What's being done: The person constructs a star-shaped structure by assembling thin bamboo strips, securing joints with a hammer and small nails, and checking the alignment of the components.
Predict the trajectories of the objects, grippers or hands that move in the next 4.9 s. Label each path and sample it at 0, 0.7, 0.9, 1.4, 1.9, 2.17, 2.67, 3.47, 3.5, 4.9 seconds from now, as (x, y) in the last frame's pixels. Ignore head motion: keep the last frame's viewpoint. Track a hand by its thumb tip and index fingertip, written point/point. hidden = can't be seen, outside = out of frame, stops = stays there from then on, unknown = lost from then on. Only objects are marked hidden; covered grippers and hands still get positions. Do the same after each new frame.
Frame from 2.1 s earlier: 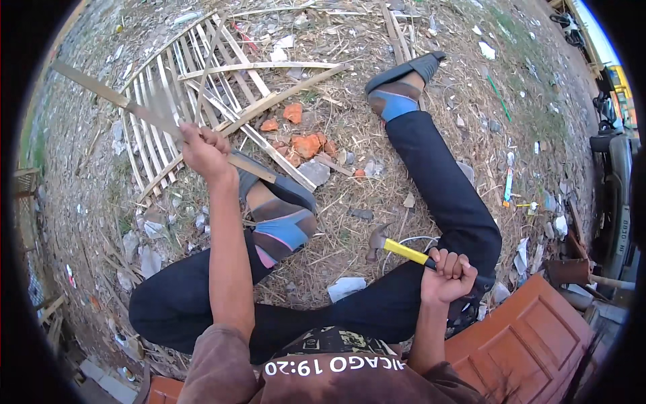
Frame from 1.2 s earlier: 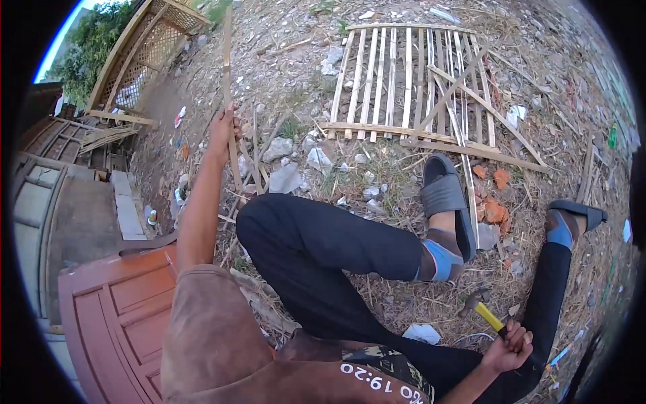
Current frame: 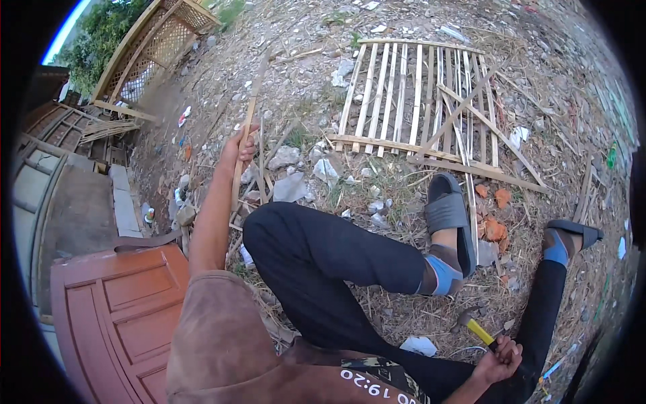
claw hammer with yellow and black handle: (485, 335) (497, 339) (502, 333) (499, 334) (499, 332) (496, 331) (495, 332) (498, 332) (498, 330) (494, 327)
long thin bamboo strip: (247, 126) hidden hidden hidden hidden hidden (298, 137) stops
flat bamboo strip: (587, 200) (587, 200) (587, 200) (587, 200) (587, 200) (574, 240) (605, 233) (514, 142) (512, 146) (490, 157)
left hand: (243, 126)/(257, 125) (318, 128)/(323, 118) (432, 152)/(440, 142) (566, 263)/(571, 260) (558, 269)/(556, 270) (559, 273)/(560, 275) (593, 269)/(600, 272) (494, 204)/(509, 205) (491, 209)/(505, 210) (474, 238)/(478, 232)
right hand: (518, 347)/(510, 359) (506, 345)/(497, 359) (502, 336)/(493, 350) (498, 333)/(489, 346) (497, 332)/(489, 347) (493, 331)/(487, 346) (492, 332)/(486, 348) (499, 330)/(492, 345) stops

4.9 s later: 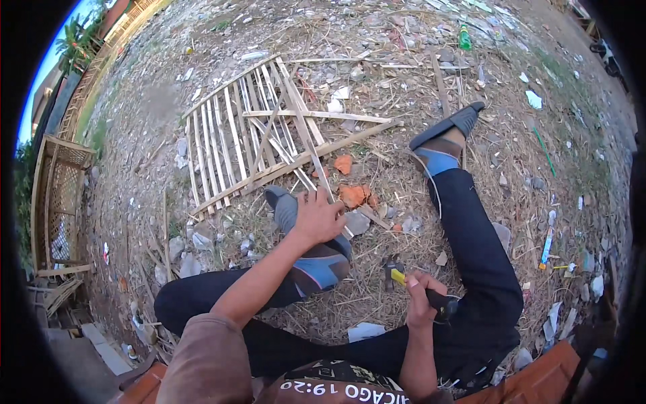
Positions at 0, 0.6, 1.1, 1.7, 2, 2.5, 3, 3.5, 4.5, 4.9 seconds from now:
claw hammer with yellow and black handle: (407, 281) (407, 281) (408, 283) (406, 286) (403, 285) (403, 280) (404, 281) (404, 281) (406, 288) (411, 295)
flat bamboo strip: (309, 143) (316, 150) (327, 150) (336, 147) (324, 148) (327, 153) (337, 147) (340, 146) (497, 122) (484, 129)
left hand: (340, 218)/(341, 210) (342, 209)/(339, 194) (343, 223)/(340, 207) (360, 192)/(357, 182) (345, 200)/(342, 193) (342, 201)/(342, 195) (343, 210)/(341, 200) (342, 210)/(342, 201) (493, 168)/(491, 159) (462, 173)/(458, 161)
right hand: (410, 282)/(417, 297) (411, 280)/(418, 296) (409, 282)/(417, 298) (399, 280)/(407, 297) (396, 281)/(404, 297) (404, 280)/(413, 296) (404, 279)/(413, 296) (400, 280)/(409, 295) (387, 285)/(402, 297) (397, 283)/(408, 295)

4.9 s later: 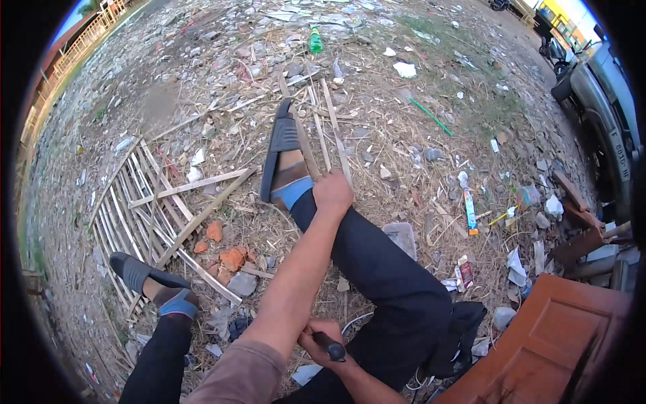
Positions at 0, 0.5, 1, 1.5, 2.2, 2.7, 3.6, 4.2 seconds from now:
claw hammer with yellow and black handle: (317, 336) (313, 329) (311, 327) (314, 331) (303, 335) (310, 347) (302, 335) (300, 338)
narrow bamboo strip: (320, 129) (330, 103) (247, 102) (185, 214) (280, 94) (367, 120) stops
wide bamboo strip: (304, 141) (304, 141) (304, 141) (304, 141) (304, 141) (299, 127) (285, 124) (195, 174)
left hand: (341, 184)/(332, 174) (341, 174)/(336, 165) (257, 128)/(260, 116) (210, 257)/(212, 253) (280, 162)/(278, 149) (337, 171)/(324, 156) (289, 156)/(284, 143) (231, 268)/(231, 237)
right hand: (296, 330)/(313, 337) (293, 329)/(311, 336) (299, 328)/(317, 338) (300, 331)/(317, 340) (287, 336)/(305, 344) (286, 342)/(303, 346) stops

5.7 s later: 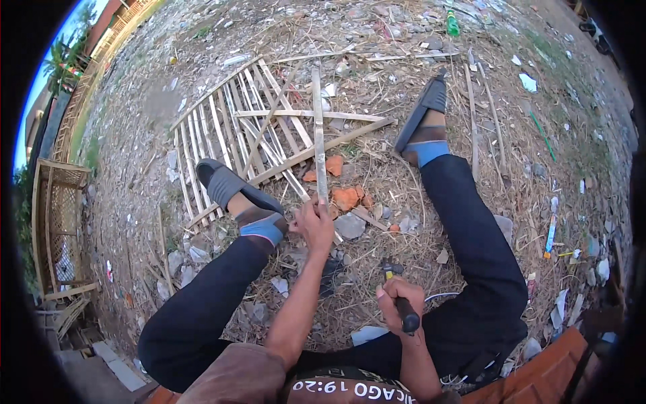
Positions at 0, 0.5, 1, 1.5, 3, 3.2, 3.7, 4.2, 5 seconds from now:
claw hammer with yellow and black handle: (397, 293) (395, 292) (396, 292) (397, 295) (417, 269) (415, 253) (404, 220) (406, 212) (406, 212)
wide bamboo strip: (319, 136) (308, 140) (309, 142) (434, 65) (501, 138) stops
left hand: (324, 204)/(320, 200) (321, 201)/(311, 199) (325, 200)/(314, 200) (433, 135)/(429, 135) (324, 201)/(326, 194) (286, 187)/(288, 173) (114, 349)/(107, 340) (274, 216)/(274, 215) (277, 221)/(274, 225)
right hand: (379, 291)/(393, 303) (379, 293)/(395, 304) (380, 292)/(395, 304) (380, 294)/(396, 306) (426, 256)/(430, 258) (413, 226)/(417, 227) (396, 218)/(399, 212) (406, 258)/(401, 254) (516, 217)/(517, 217)

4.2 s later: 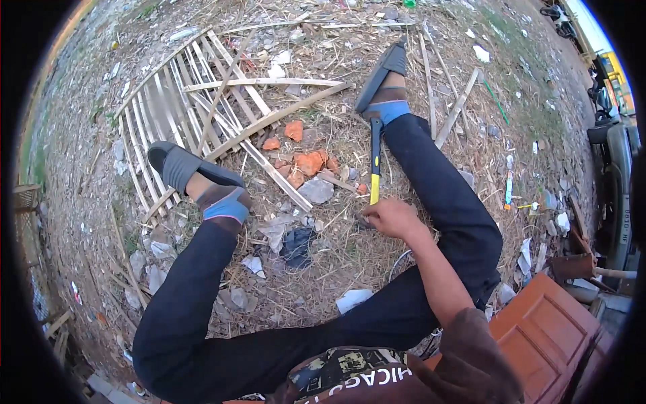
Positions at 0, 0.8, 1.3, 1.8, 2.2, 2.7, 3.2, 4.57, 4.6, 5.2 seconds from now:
thin pale bamboo strip: (262, 26) (262, 26) (262, 26) (262, 26) (268, 31) (273, 24) (281, 7) (288, 99) (288, 94) (270, 97)
left hand: (232, 193)/(232, 192) (233, 199)/(230, 204) (249, 208)/(245, 210) (258, 216)/(255, 217) (254, 217)/(252, 218) (255, 220)/(253, 219) (246, 214)/(245, 213) (240, 270)/(239, 266) (242, 281)/(242, 277) (294, 207)/(278, 194)
right hand: (374, 218)/(368, 214) (476, 171)/(475, 171) (426, 107)/(423, 97) (306, 38)/(310, 29) (318, 41)/(322, 35) (318, 32)/(326, 15) (345, 13)/(351, 9) (291, 138)/(289, 139) (292, 137)/(290, 138) (278, 137)/(278, 135)

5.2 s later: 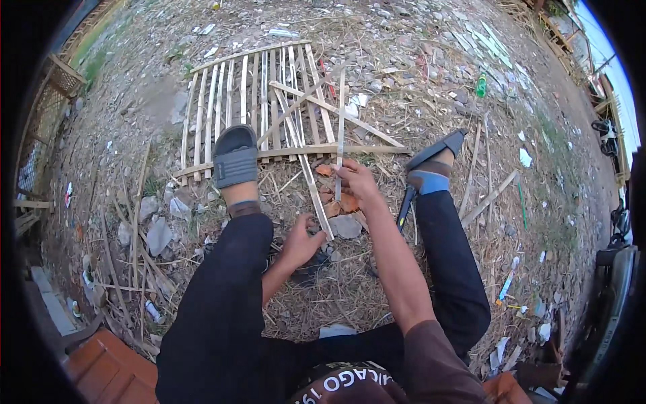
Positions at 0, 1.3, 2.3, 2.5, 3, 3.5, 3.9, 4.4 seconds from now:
narrow bamboo strip: (489, 167) (489, 167) (489, 167) (489, 167) (489, 167) (486, 173) (501, 178) (567, 196)
wide bamboo strip: (490, 198) (490, 198) (490, 198) (490, 198) (490, 198) (490, 198) (504, 192) (515, 231)
thin pale bamboo strip: (341, 131) (343, 140) (448, 67) (446, 90) stops
partial bamboo star frame: (313, 131) (307, 123) (291, 143) (292, 142) (292, 145) (290, 147) (288, 144) (284, 147)
left hand: (322, 232)/(312, 216) (306, 230)/(304, 221) (286, 242)/(286, 236) (288, 242)/(287, 236) (271, 249)/(270, 244) (267, 258)/(266, 248) stops
right hand: (336, 168)/(335, 167) (330, 195)/(334, 179) (448, 94)/(437, 97) (439, 137)/(443, 133) (484, 230)/(489, 232) (483, 224)/(484, 225) (511, 216)/(503, 216) (514, 193)/(506, 196)

